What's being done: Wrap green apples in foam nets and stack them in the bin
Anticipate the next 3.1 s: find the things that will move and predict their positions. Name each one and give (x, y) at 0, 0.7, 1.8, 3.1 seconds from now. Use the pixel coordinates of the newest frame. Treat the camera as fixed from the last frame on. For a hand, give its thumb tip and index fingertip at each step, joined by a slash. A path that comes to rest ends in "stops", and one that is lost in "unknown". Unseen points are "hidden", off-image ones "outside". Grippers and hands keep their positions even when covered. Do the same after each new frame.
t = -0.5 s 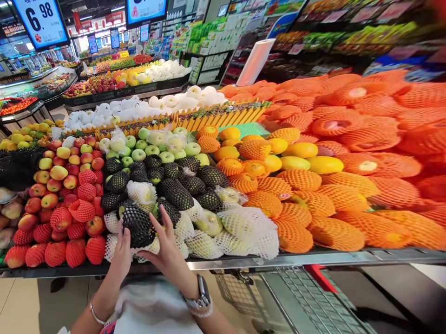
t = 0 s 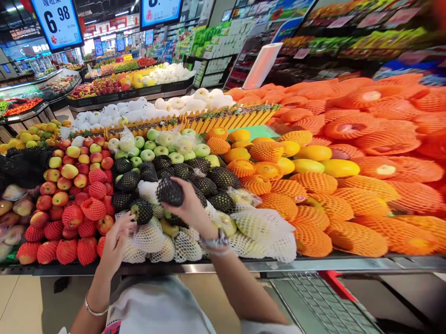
black foam net: (169, 192) (170, 178) stops
green apple in plastic wrap: (169, 192) (170, 178) stops
black foam net: hidden hidden (130, 205) (145, 218)
left hand: (126, 228)/(130, 215) (38, 192)/(40, 191) (112, 211)/(115, 205) (136, 229)/(125, 204)
right hand: (163, 203)/(169, 180) (163, 185)/(167, 171) (148, 217)/(149, 206) (164, 224)/(157, 222)

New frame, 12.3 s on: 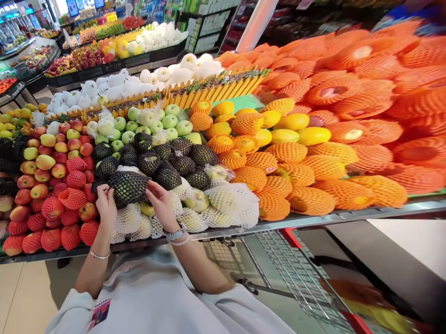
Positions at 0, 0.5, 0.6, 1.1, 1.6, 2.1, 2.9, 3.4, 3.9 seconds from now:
black foam net: (128, 187) (113, 176) (115, 178) (111, 174) stops
green apple: (128, 187) (115, 176) (117, 178) (113, 174) stops
black foam net: (143, 142) (143, 142) (143, 142) (143, 142) (141, 138) (136, 166) (153, 191) (197, 173) (196, 172)
green apple: hidden hidden hidden hidden hidden (144, 146) (144, 146) (144, 146) (143, 135)
left hand: (108, 190)/(108, 189) (99, 179)/(99, 179) (100, 181)/(100, 180) (96, 184)/(93, 177) (85, 206)/(88, 201) (124, 174)/(130, 169) (145, 184)/(151, 178) (150, 145)/(147, 141) (150, 141)/(145, 129)
right hand: (142, 190)/(140, 183) (121, 189)/(123, 172) (126, 186)/(129, 169) (145, 142)/(139, 137) (142, 133)/(140, 132) (142, 161)/(141, 154) (147, 193)/(141, 190) (199, 172)/(191, 161) (191, 177)/(189, 169)

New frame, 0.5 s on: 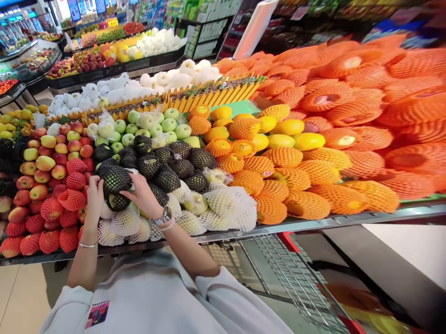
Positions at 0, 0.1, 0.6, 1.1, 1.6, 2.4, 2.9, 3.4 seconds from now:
black foam net: (142, 145) (142, 145) (142, 145) (141, 141) (137, 168) (154, 193) (198, 177) (196, 175)
green apple: hidden hidden hidden hidden (145, 149) (145, 149) (145, 149) (144, 138)
left hand: (100, 181)/(99, 180) (101, 183)/(100, 182) (96, 185)/(93, 178) (85, 207)/(88, 202) (125, 176)/(131, 171) (146, 186)/(152, 180) (151, 148)/(148, 144) (150, 144)/(146, 132)
right hand: (121, 191)/(124, 174) (127, 188)/(129, 171) (146, 145)/(140, 140) (143, 136)/(141, 135) (143, 164)/(142, 157) (147, 196)/(142, 192) (199, 176)/(191, 164) (191, 181)/(189, 172)

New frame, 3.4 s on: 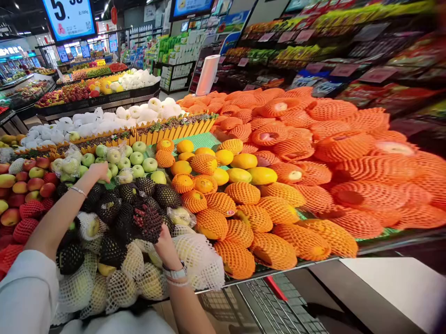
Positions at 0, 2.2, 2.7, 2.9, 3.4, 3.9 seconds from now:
black foam net: (148, 221) (86, 255) (89, 278) (100, 280) (116, 263) (115, 248)
green apple: (105, 174) (89, 256) (95, 282) (105, 284) (120, 266) (116, 246)
right hand: (141, 229)/(143, 217) (89, 270)/(100, 243) (67, 315)/(118, 266) (67, 312)/(125, 262) (90, 300)/(153, 251) (95, 291)/(145, 226)

